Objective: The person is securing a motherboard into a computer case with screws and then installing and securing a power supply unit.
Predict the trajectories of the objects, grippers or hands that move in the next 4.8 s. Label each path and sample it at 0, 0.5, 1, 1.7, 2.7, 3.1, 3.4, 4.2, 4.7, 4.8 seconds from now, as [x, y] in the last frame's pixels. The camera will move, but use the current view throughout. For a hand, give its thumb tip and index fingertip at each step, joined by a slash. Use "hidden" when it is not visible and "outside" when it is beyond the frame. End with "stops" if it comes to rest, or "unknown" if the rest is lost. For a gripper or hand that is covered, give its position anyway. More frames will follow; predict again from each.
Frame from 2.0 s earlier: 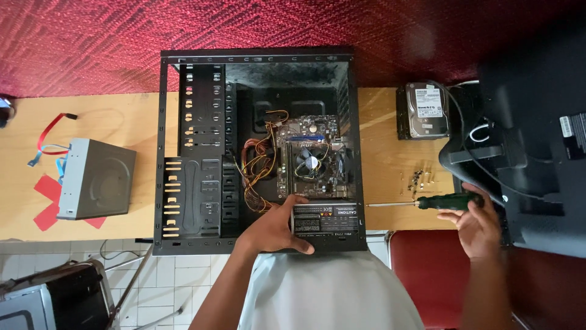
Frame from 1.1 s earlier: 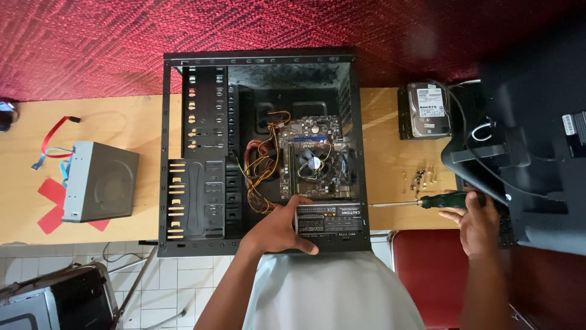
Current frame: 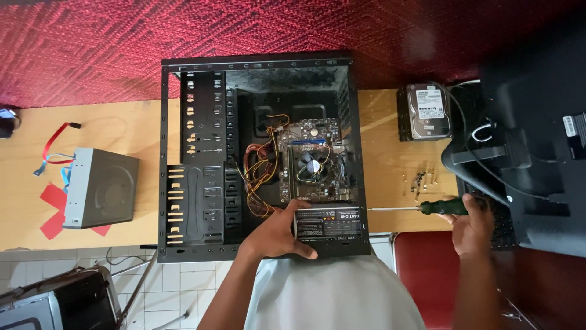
right hand: [466, 198]/[469, 186] [474, 205]/[471, 188] [469, 200]/[474, 194] [494, 205]/[475, 189] [496, 206]/[478, 183] [492, 204]/[475, 196] [488, 204]/[475, 205] [458, 223]/[448, 215] stops

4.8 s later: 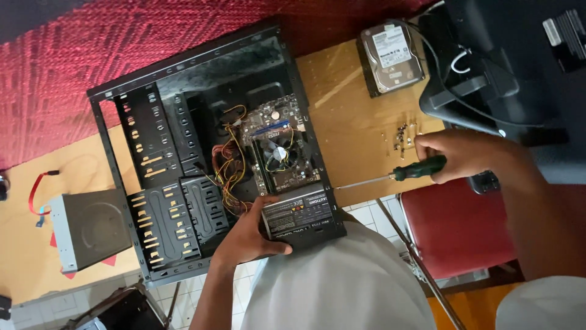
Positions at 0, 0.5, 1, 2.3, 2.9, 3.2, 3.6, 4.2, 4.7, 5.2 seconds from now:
green-handled screwdriver: [399, 174] [401, 175] [398, 174] [400, 177] [401, 180] [401, 176] [400, 176] [401, 177] [452, 150] [438, 158]
left hand: [290, 253]/[280, 201] [290, 252]/[280, 202] [292, 252]/[280, 203] [290, 252]/[280, 204] [291, 252]/[279, 203] [290, 252]/[280, 202] [291, 251]/[279, 201] [290, 252]/[280, 203] [294, 252]/[266, 207] [289, 248]/[265, 247]
right hand: [440, 180]/[430, 167] [437, 180]/[421, 171] [431, 179]/[407, 171] [420, 186]/[413, 174] [425, 194]/[415, 175] [418, 190]/[411, 164] [418, 196]/[413, 169] [420, 195]/[424, 185] [465, 165]/[469, 145] [416, 168]/[413, 166]

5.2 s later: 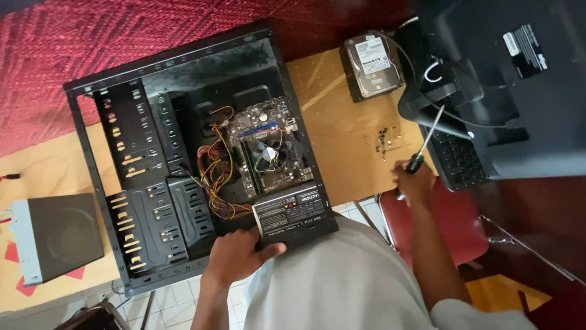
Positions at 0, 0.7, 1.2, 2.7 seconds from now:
green-handled screwdriver: [418, 158] [394, 110] [385, 118] [369, 122]
right hand: [398, 168]/[396, 166] [385, 128]/[389, 124] [384, 132]/[387, 126] [369, 132]/[376, 126]

